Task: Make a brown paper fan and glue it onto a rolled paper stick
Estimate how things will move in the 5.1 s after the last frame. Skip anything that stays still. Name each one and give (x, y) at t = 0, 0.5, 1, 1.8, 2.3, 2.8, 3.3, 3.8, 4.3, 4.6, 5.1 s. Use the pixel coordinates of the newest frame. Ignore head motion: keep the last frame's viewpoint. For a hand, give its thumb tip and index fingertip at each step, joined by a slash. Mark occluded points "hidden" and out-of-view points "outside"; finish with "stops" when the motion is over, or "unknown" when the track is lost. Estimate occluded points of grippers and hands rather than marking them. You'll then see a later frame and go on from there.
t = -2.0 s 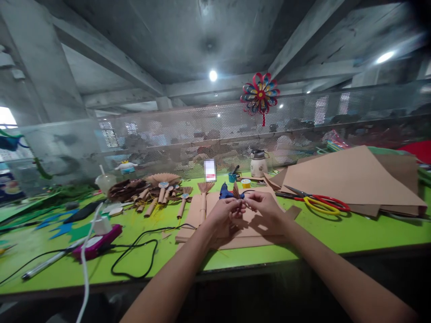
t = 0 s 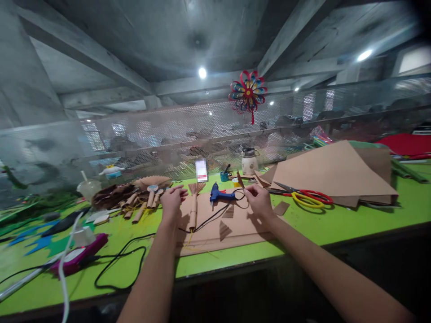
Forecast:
brown paper fan on rolled stick: (194, 205) (188, 196) (182, 186) (183, 176) (202, 184) (206, 184) stops
blue hot glue gun: (220, 195) (220, 195) (220, 195) (223, 175) (227, 186) (228, 188) stops
small pleated brown paper piece: (240, 181) (229, 212) (228, 220) (229, 224) stops
right hand: (244, 189)/(245, 193) (236, 208)/(235, 212) (239, 213)/(242, 218) (222, 182)/(222, 180) (229, 192)/(227, 200) (229, 192)/(228, 201) (232, 190)/(230, 200) stops

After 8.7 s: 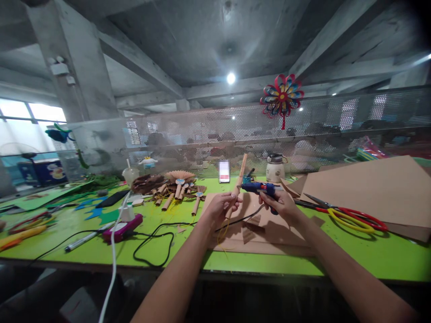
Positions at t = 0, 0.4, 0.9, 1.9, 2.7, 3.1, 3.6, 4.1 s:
brown paper fan on rolled stick: (239, 185) (239, 185) (238, 184) (240, 185) (240, 184) (235, 183) (220, 180) (222, 181)
blue hot glue gun: (261, 189) (261, 190) (261, 190) (262, 190) (262, 191) (270, 184) (250, 188) (245, 198)
left hand: (237, 198)/(239, 198) (237, 198)/(239, 198) (234, 196)/(239, 196) (238, 199)/(240, 197) (238, 198)/(239, 198) (233, 195)/(235, 196) (225, 189)/(223, 187) (226, 189)/(225, 189)
right hand: (261, 196)/(262, 204) (261, 197)/(261, 205) (262, 198)/(261, 204) (262, 196)/(261, 203) (262, 197)/(260, 204) (269, 188)/(266, 196) (253, 196)/(254, 195) (254, 203)/(252, 199)

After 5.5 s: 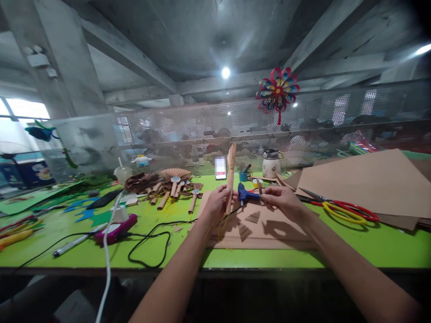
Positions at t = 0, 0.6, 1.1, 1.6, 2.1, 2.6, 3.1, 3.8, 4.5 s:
brown paper fan on rolled stick: (230, 179) (239, 181) (242, 184) (242, 184) (243, 184) stops
small pleated brown paper piece: (259, 188) (242, 180) (244, 180) (244, 182) (243, 184) (242, 186) (240, 184) hidden hidden
left hand: (232, 189)/(231, 189) (238, 193)/(240, 193) (238, 188)/(245, 195) (239, 188)/(245, 195) (243, 191)/(246, 197) stops
right hand: (261, 197)/(262, 200) (240, 181)/(242, 182) (243, 184)/(243, 184) (242, 185)/(245, 188) (242, 186)/(244, 188) (243, 187)/(245, 190) (245, 184)/(248, 189) (243, 188)/(245, 187) (242, 189)/(245, 190)

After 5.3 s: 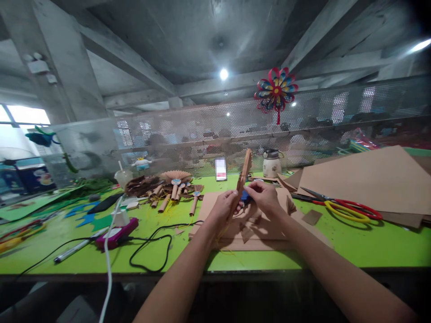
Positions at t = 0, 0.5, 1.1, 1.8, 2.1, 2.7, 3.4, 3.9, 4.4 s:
small pleated brown paper piece: (239, 183) (237, 180) (234, 178) (229, 174) (229, 173) (232, 176) hidden hidden hidden
left hand: (240, 192)/(240, 197) (236, 189)/(242, 196) (237, 189)/(239, 195) (234, 188)/(239, 192) (232, 188)/(240, 190) (234, 188)/(241, 193) (241, 193)/(242, 192) stops

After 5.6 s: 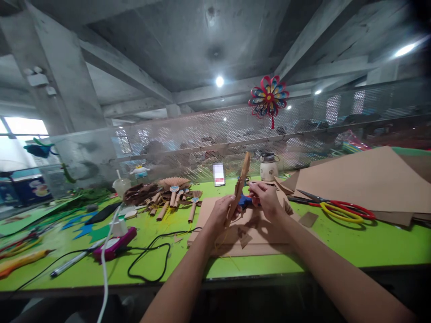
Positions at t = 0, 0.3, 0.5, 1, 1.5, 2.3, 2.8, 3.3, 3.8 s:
brown paper fan on rolled stick: (240, 186) (239, 184) (240, 185) (241, 189) (223, 181) (223, 184) (221, 183) (228, 187) (230, 183)
small pleated brown paper piece: (237, 187) (234, 184) (234, 183) (235, 186) (216, 177) (216, 182) (215, 181) (222, 184) (224, 180)
small pleated brown paper piece: (288, 207) (288, 207) (288, 207) (288, 207) (288, 207) (288, 207) (288, 207) (287, 212) (248, 201)
left hand: (237, 196)/(240, 206) (237, 199)/(242, 203) (238, 201)/(244, 204) (243, 204)/(247, 205) (228, 191)/(231, 193) (229, 194)/(230, 197) (229, 196)/(227, 198) (235, 199)/(233, 203) (238, 195)/(238, 200)
right hand: (249, 183)/(252, 192) (243, 188)/(245, 195) (241, 192)/(240, 195) (241, 193)/(243, 197) (239, 210)/(244, 213) (255, 213)/(256, 221) (287, 183)/(288, 188) (286, 210)/(287, 215) (251, 204)/(249, 211)

